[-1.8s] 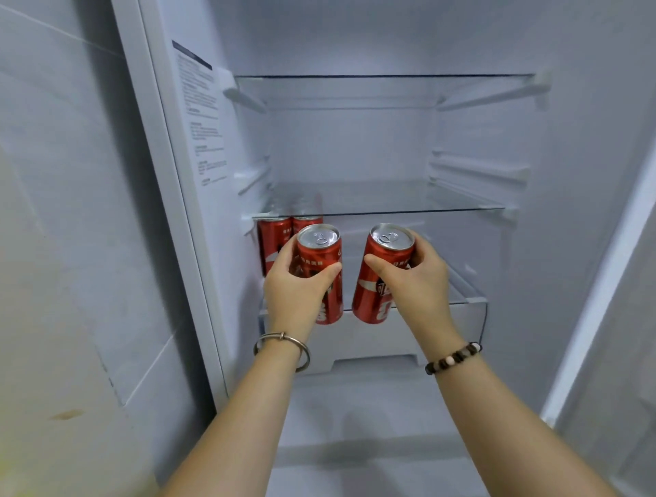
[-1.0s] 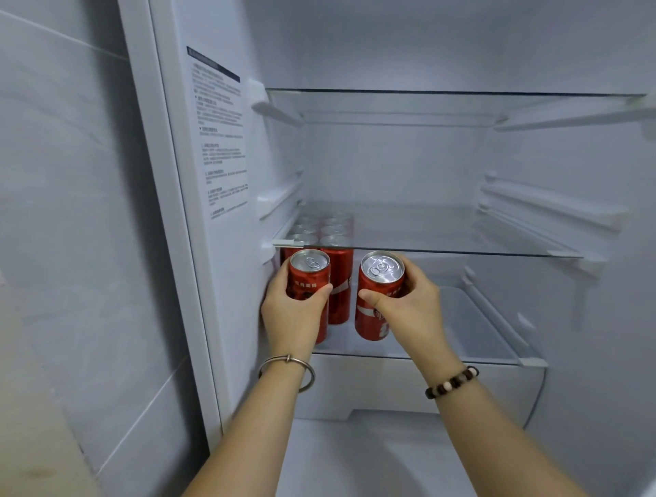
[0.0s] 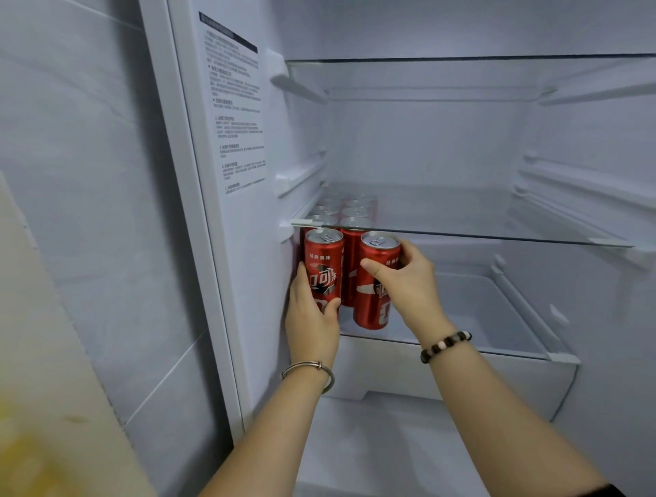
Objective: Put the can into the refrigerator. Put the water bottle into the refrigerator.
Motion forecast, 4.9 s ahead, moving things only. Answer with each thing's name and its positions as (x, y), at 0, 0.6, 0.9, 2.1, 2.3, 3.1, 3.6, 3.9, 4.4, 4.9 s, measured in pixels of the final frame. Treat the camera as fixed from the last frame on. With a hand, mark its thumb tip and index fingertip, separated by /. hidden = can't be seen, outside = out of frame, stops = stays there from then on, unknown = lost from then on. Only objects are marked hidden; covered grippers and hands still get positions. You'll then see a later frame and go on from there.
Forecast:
red cola can: (375, 280) (364, 280) (356, 279) (355, 276) (355, 279) (355, 279) hidden hidden hidden hidden
left hand: (337, 297)/(302, 259) (324, 303)/(296, 267) (321, 305)/(300, 270) (321, 320)/(308, 281) (334, 342)/(330, 304) outside unknown
right hand: (360, 260)/(377, 235) (353, 306)/(361, 283) (343, 308)/(353, 287) (347, 314)/(360, 293) (372, 328)/(390, 304) outside unknown

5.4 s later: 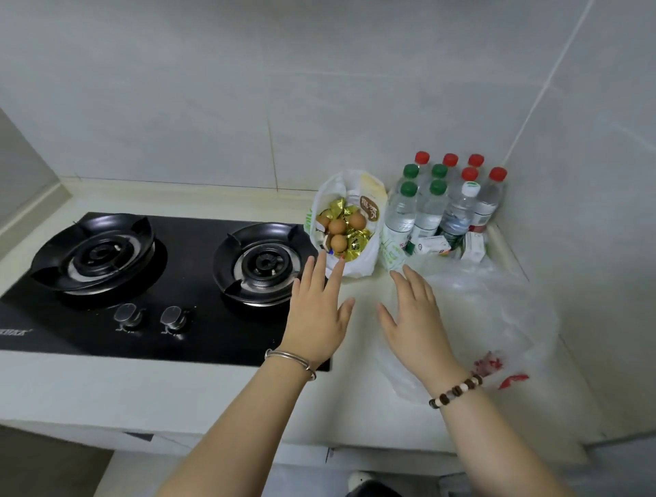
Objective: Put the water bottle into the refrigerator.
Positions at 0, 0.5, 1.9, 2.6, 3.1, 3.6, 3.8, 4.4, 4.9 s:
green-capped water bottle: (400, 220) (400, 220) (403, 212) (381, 215) (167, 401) hidden hidden hidden hidden
white-capped water bottle: (458, 214) (458, 214) (459, 213) (432, 211) (250, 342) outside hidden hidden hidden
left hand: (351, 295)/(340, 256) (397, 233)/(386, 202) (423, 184)/(406, 183) (398, 180)/(382, 177) (150, 371)/(124, 367) unknown
right hand: (378, 304)/(393, 271) (424, 237)/(436, 208) (467, 178)/(483, 174) (430, 158)/(448, 140) (191, 323)/(212, 281) unknown

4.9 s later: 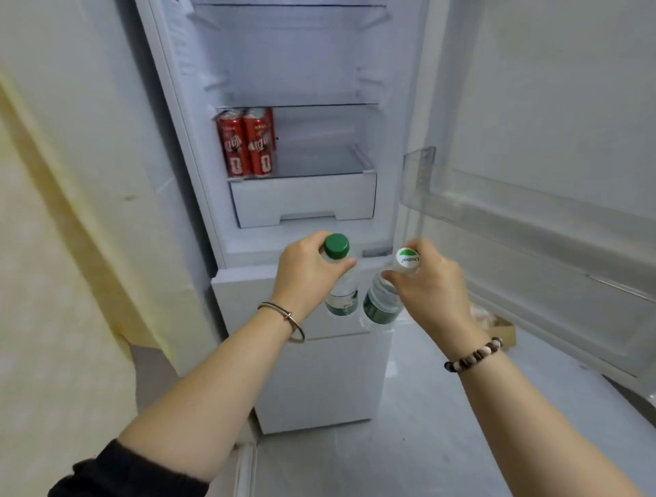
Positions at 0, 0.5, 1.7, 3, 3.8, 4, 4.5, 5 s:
green-capped water bottle: (341, 281) (307, 170) (288, 142) (282, 140) (281, 140) (281, 140) (283, 147) (283, 147)
white-capped water bottle: (387, 294) (346, 167) (317, 148) (304, 146) stops
left hand: (355, 258)/(340, 247) (315, 162)/(304, 141) (294, 149)/(291, 130) (290, 159)/(287, 150) (284, 151)/(284, 148) (285, 151)/(283, 149) (306, 170)/(307, 154) (358, 232)/(364, 215)
right hand: (385, 266)/(401, 250) (345, 159)/(357, 143) (318, 154)/(322, 142) (306, 154)/(311, 145) (300, 155)/(309, 142) (300, 153)/(308, 141) (325, 167)/(331, 159) (374, 236)/(382, 225)

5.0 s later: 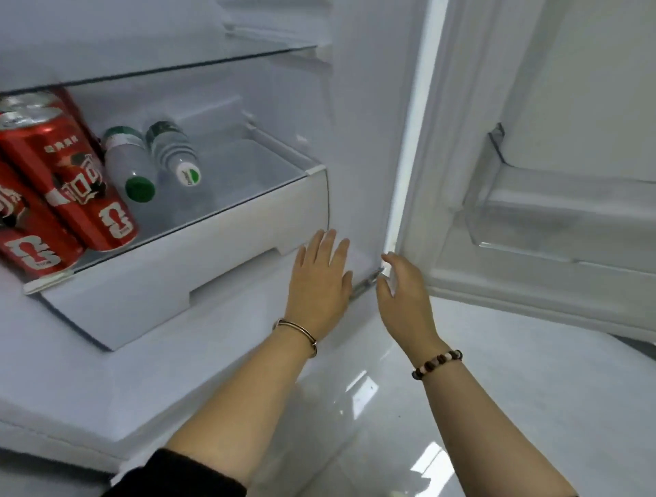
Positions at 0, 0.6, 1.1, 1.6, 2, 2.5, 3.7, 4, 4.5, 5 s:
left hand: (345, 276)/(341, 244) (655, 425)/outside outside unknown
right hand: (379, 277)/(380, 253) outside unknown

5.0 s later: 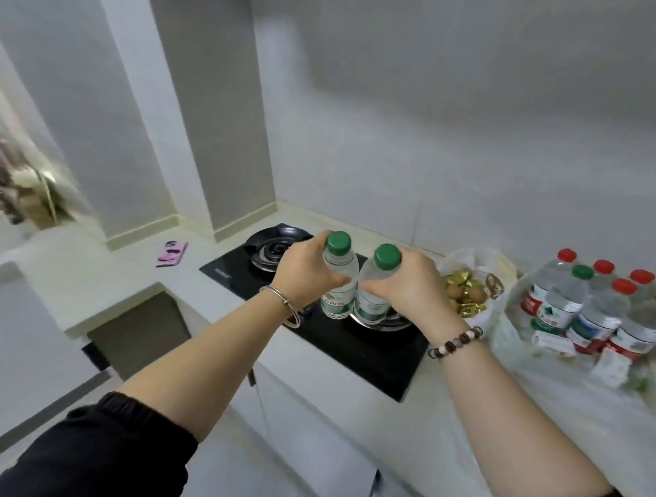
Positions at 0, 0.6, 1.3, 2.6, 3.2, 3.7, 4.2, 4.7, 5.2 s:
green-capped water bottle: (339, 279) outside hidden hidden hidden hidden hidden hidden hidden
green-capped water bottle: (376, 287) outside hidden hidden hidden hidden hidden hidden hidden
left hand: (352, 277)/(342, 244) outside unknown
right hand: (359, 283)/(371, 267) outside unknown

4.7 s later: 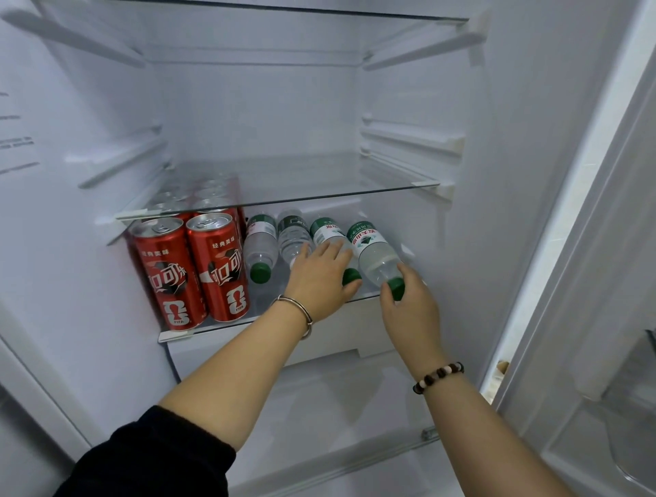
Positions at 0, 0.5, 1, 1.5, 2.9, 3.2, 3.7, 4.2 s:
green-capped water bottle: (333, 244) (323, 232) (319, 230) (319, 230) (342, 257) hidden hidden hidden
green-capped water bottle: (375, 257) (363, 244) (352, 232) (349, 228) (371, 250) hidden hidden hidden
left hand: (361, 275)/(351, 244) (346, 260)/(334, 233) (343, 258)/(330, 231) (344, 258)/(331, 232) outside outside unknown
right hand: (386, 282)/(395, 259) (379, 271)/(385, 253) (368, 256)/(371, 234) (362, 249)/(365, 232) outside unknown

